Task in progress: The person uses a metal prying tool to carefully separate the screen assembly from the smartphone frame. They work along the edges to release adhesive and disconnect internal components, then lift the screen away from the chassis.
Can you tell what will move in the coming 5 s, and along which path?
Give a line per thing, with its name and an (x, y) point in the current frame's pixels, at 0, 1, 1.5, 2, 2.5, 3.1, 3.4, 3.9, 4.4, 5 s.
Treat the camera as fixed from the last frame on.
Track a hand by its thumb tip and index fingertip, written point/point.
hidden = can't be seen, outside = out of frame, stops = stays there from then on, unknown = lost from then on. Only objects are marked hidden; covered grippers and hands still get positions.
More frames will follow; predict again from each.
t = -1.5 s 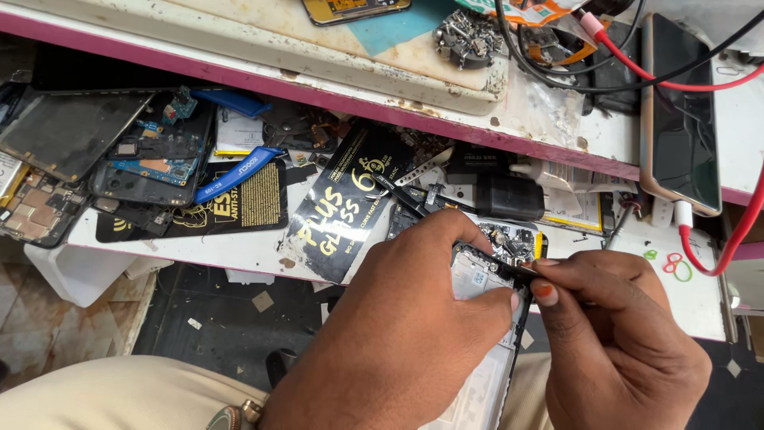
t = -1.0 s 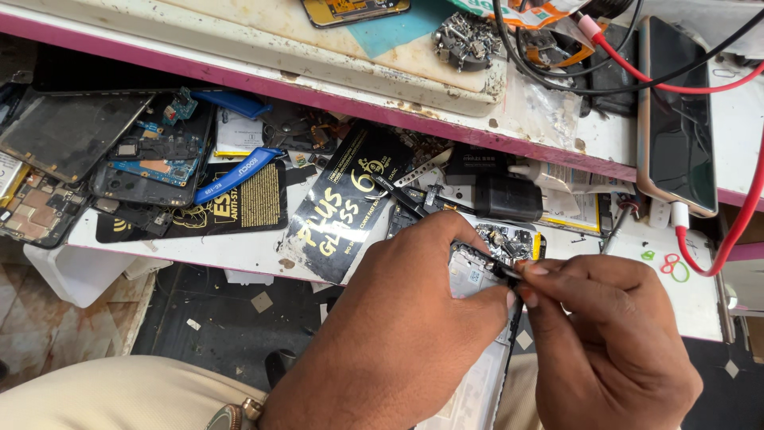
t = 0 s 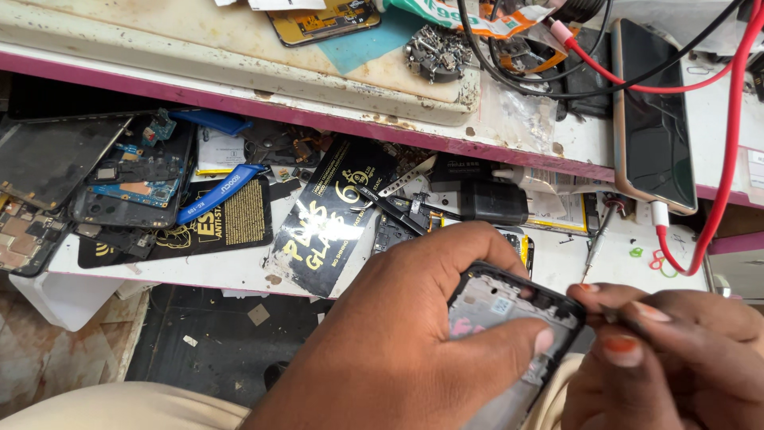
smartphone frame with silver inner plate: (501, 358) (502, 360) (490, 361) (480, 361) (490, 353) (504, 352) (505, 350) (505, 340) (497, 340) (496, 338)
small flat metal prying blade: (611, 314) (574, 310) (536, 308) (531, 305) (599, 297) (539, 286) (536, 284) (524, 279) (515, 284) (509, 286)
left hand: (552, 330)/(540, 297) (532, 347)/(516, 310) (515, 343)/(499, 308) (504, 344)/(483, 296) (518, 327)/(498, 292) (508, 314)/(481, 264) (505, 309)/(479, 263) (511, 303)/(492, 269) (502, 296)/(487, 275) (496, 301)/(477, 265)
right hand: (619, 323)/(646, 324) (598, 314)/(619, 312) (562, 315)/(596, 304) (544, 321)/(563, 308) (610, 307)/(632, 296) (551, 307)/(576, 299) (550, 304)/(575, 291) (535, 302)/(550, 287) (531, 302)/(538, 296) (520, 307)/(532, 300)

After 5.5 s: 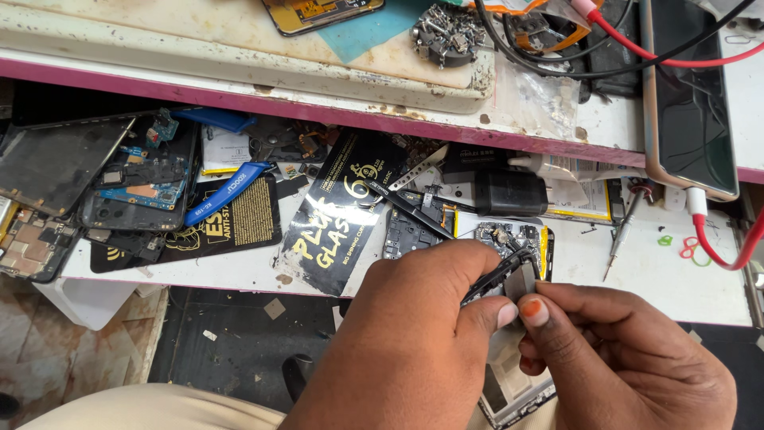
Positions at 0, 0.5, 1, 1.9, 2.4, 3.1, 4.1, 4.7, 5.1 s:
smartphone frame with silver inner plate: (507, 340) (515, 334) (507, 311) (423, 303) (361, 327) (366, 337) (411, 356) (405, 361) (422, 367)
small flat metal prying blade: (519, 283) (526, 288) (518, 294) (604, 267) (604, 267) (604, 267) (604, 267) hidden hidden
black tweezers: (413, 213) (413, 213) (413, 213) (440, 229) (455, 238) hidden (584, 365) (570, 380) (593, 384)
left hand: (504, 308)/(480, 262) (498, 322)/(497, 272) (474, 322)/(493, 254) (425, 241)/(420, 173) (379, 224)/(382, 175) (380, 236)/(369, 168) (430, 280)/(432, 211) (433, 284)/(443, 198) (445, 284)/(453, 208)
right hand: (535, 305)/(542, 295) (539, 305)/(544, 295) (547, 305)/(530, 295) (639, 282)/(624, 285) (468, 248)/(477, 228) (492, 250)/(489, 243) (506, 283)/(536, 280) (496, 284)/(514, 281) (517, 285)/(538, 287)

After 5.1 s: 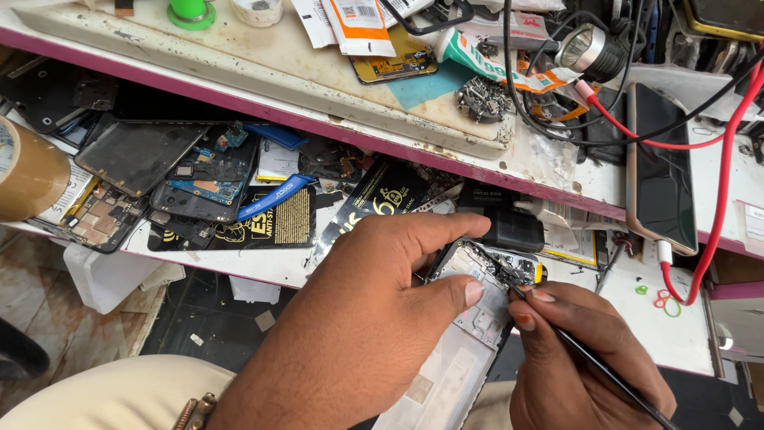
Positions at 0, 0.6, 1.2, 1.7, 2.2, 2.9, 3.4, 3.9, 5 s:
smartphone frame with silver inner plate: (454, 346) (458, 346) (455, 346) (458, 346) (460, 348) (463, 350) (462, 353) (471, 356) (464, 356)
black tweezers: (587, 355) (604, 350) (598, 355) (588, 354) (587, 353) (587, 355) (590, 355) (596, 345) (587, 325)
left hand: (480, 281)/(486, 229) (484, 287)/(489, 230) (483, 284)/(487, 236) (479, 292)/(483, 250) (488, 296)/(491, 253) (485, 298)/(490, 257) (490, 299)/(491, 260) (497, 303)/(500, 263) (500, 310)/(476, 307)
right hand: (525, 301)/(542, 303) (541, 306)/(551, 307) (528, 301)/(549, 292) (518, 305)/(544, 295) (514, 297)/(539, 291) (516, 294)/(541, 289) (520, 297)/(544, 291) (546, 294)/(553, 303) (547, 304)/(537, 297)

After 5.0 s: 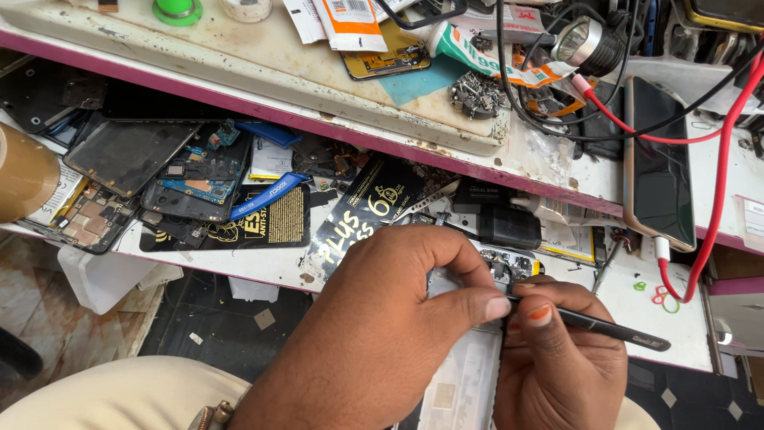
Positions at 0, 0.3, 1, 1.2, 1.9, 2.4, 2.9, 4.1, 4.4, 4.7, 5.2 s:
smartphone frame with silver inner plate: (460, 356) (462, 359) (456, 357) (459, 357) (425, 309) (438, 308) (446, 315) (554, 361) (553, 362) (581, 345) (463, 258)
black tweezers: (585, 322) (581, 315) (575, 311) (579, 311) (622, 297) (588, 289) (646, 306) (674, 343) (682, 351) (753, 375) (666, 374)
left hand: (496, 309)/(472, 306) (486, 302)/(471, 295) (475, 293)/(466, 287) (475, 295)/(470, 289) (436, 208)/(427, 233) (442, 211)/(438, 231) (439, 191)/(434, 250) (458, 412)/(449, 402) (466, 398)/(449, 390) (476, 379)/(488, 300) (655, 362)/(508, 132)
right hand: (544, 301)/(535, 294) (589, 302)/(568, 303) (583, 301)/(557, 298) (582, 301)/(555, 296) (590, 285)/(581, 285) (589, 293)/(576, 285) (628, 286)/(603, 293) (627, 346)/(589, 334) (627, 351)/(596, 342) (662, 373)/(605, 312) (585, 357)/(524, 367)

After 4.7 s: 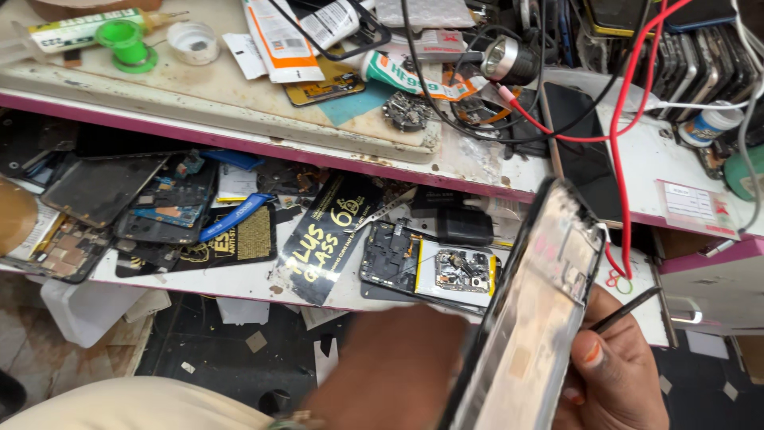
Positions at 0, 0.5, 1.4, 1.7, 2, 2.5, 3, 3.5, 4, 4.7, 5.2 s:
smartphone frame with silver inner plate: (528, 325) (344, 246) (293, 249) (302, 250) (312, 249) (302, 249) (286, 249) (301, 254) (349, 260) (360, 273) (367, 277)
small flat metal prying blade: (518, 288) (518, 288) (518, 288) (518, 288) (518, 288) (518, 288) (518, 288) (520, 287) (495, 300) (485, 318) (475, 316)
black tweezers: (611, 319) (508, 291) (479, 311) (450, 309) (417, 305) (489, 281) (579, 276) (542, 270) stops
left hand: (446, 371)/(451, 297) (453, 298)/(390, 150) (218, 212)/(374, 193) (248, 224)/(378, 196) (274, 229)/(388, 199) (205, 177)/(352, 182) (181, 181)/(325, 178) (208, 187)/(344, 183) (322, 194)/(391, 209) (361, 209)/(421, 227) (369, 208)/(440, 219)
right hand: (590, 339)/(548, 294) (517, 331)/(468, 347) (550, 332)/(541, 309) (518, 341)/(528, 319) (501, 365)/(504, 334) (506, 298)/(493, 280) (567, 306)/(585, 285) (515, 304)/(537, 286) (496, 314)/(505, 289) (490, 327)/(507, 310) (483, 327)/(492, 307)

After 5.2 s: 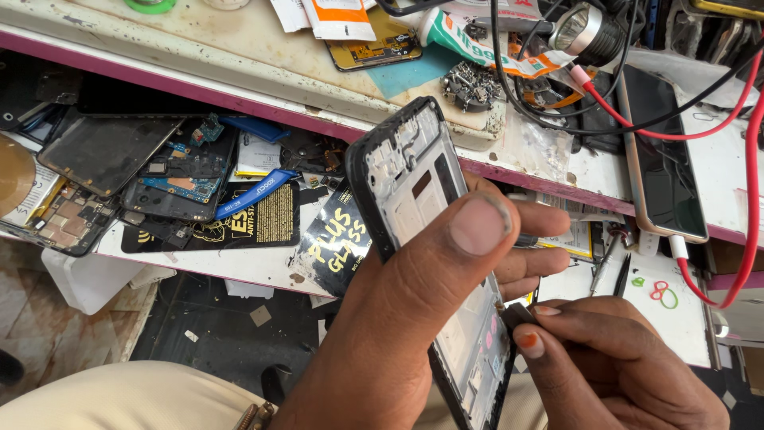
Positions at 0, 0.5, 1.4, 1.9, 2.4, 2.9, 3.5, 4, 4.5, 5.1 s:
small flat metal prying blade: (518, 317) (521, 315) hidden hidden (523, 318) (569, 330) (540, 325) (523, 317) (516, 322) (520, 332)
left hand: (484, 187)/(520, 206) (503, 196)/(523, 188) (493, 245)/(501, 214) (518, 244)/(503, 213) (527, 249)/(503, 219) (399, 169)/(510, 224) (439, 166)/(513, 223) (456, 179)/(507, 223) (465, 188)/(502, 204) (455, 194)/(524, 230)
right hand: (532, 331)/(547, 311) (535, 329)/(551, 310) (507, 336)/(526, 320) (516, 333)/(520, 318) (525, 331)/(534, 317) (581, 347)/(598, 331) (561, 343)/(591, 337) (538, 337)/(573, 326) (533, 341)/(564, 331) (540, 350)/(550, 343)

